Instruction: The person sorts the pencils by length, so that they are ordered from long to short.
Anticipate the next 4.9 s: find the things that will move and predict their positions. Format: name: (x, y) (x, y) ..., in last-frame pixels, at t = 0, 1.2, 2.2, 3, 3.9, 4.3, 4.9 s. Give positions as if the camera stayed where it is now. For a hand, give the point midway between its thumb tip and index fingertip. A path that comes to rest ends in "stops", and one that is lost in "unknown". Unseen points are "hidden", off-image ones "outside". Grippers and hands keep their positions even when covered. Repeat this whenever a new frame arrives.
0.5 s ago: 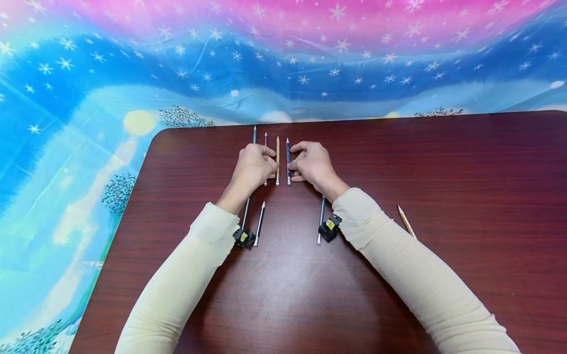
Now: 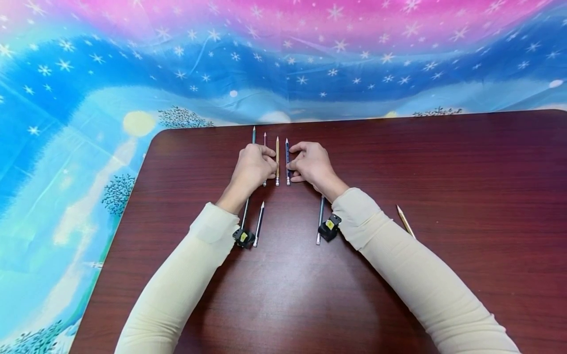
left hand: (278, 160) (278, 159) (279, 160) (278, 160) (263, 183) (252, 197) (248, 211)
right hand: (290, 157) (290, 158) (291, 157) (290, 157) (309, 181) (320, 197) (323, 207)

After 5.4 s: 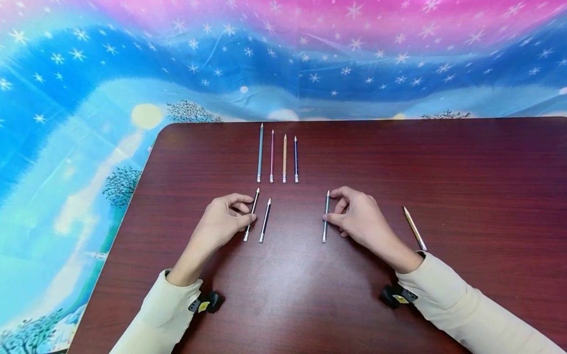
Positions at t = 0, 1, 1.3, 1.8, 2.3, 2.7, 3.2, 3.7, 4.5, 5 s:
black pencil with white stripes: (252, 214) (252, 214) (252, 214) (253, 214) (252, 213) (251, 211) (255, 202) (280, 182) (304, 165) (309, 161)
short teal pencil: (326, 216) (334, 215) (335, 214) (336, 213) (337, 212) (338, 211) (340, 204) (341, 189) (346, 176) (345, 175)
left hand: (256, 210) (256, 210) (256, 210) (256, 209) (254, 210) (253, 210) (258, 200) (283, 178) (307, 160) (312, 157)
right hand: (330, 207) (335, 205) (334, 206) (337, 206) (339, 208) (340, 207) (340, 198) (342, 181) (347, 166) (346, 165)

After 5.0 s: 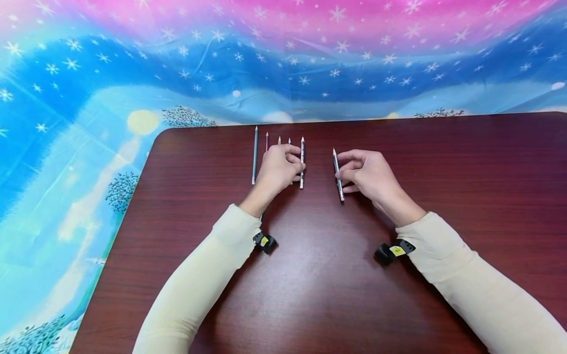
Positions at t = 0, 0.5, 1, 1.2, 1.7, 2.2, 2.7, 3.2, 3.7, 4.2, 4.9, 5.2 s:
short teal pencil: (338, 176) (336, 174) (335, 174) (336, 175) (333, 173) (331, 173) (331, 172) (329, 169) (321, 164) stops
right hand: (339, 166) (336, 165) (336, 165) (337, 165) (334, 165) (333, 164) (332, 164) (330, 161) (324, 157) stops

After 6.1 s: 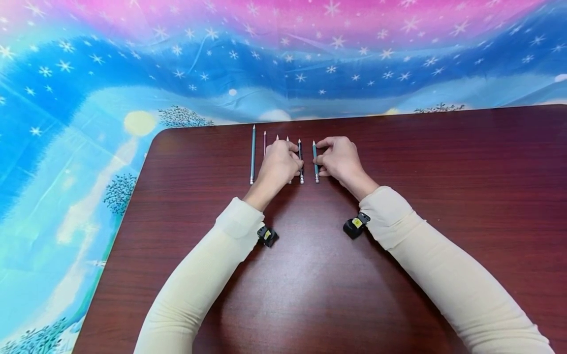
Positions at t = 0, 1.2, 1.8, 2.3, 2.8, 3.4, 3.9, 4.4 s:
left hand: (304, 154) (302, 154) (302, 154) (301, 154) (301, 155) (292, 156) (272, 174) (261, 198)
right hand: (317, 153) (315, 152) (313, 152) (313, 152) (312, 152) (318, 152) (339, 160) (382, 181)

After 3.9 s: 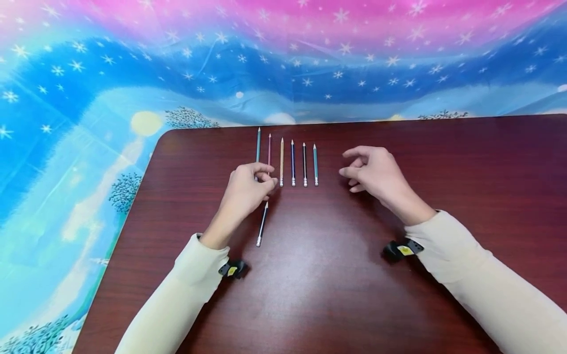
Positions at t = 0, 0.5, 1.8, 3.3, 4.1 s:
short navy pencil: (262, 223) (262, 223) (262, 224) (265, 222) (286, 203)
short tan pencil: hidden (412, 230) (412, 230) (410, 225) (404, 214)
left hand: (277, 176) (265, 199) (266, 216) (269, 221) (289, 200)
right hand: (344, 164) (386, 185) (411, 219) (411, 223) (402, 210)

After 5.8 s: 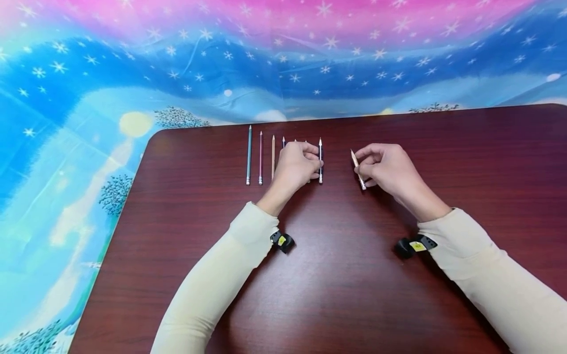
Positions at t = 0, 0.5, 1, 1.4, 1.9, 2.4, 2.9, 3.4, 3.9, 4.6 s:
short tan pencil: (358, 170) (343, 163) (341, 163) (342, 163) (342, 163) (341, 163) (341, 162) (338, 161) (334, 160) (334, 161)
right hand: (358, 164) (343, 158) (341, 157) (342, 158) (341, 158) (341, 158) (341, 157) (338, 156) stops

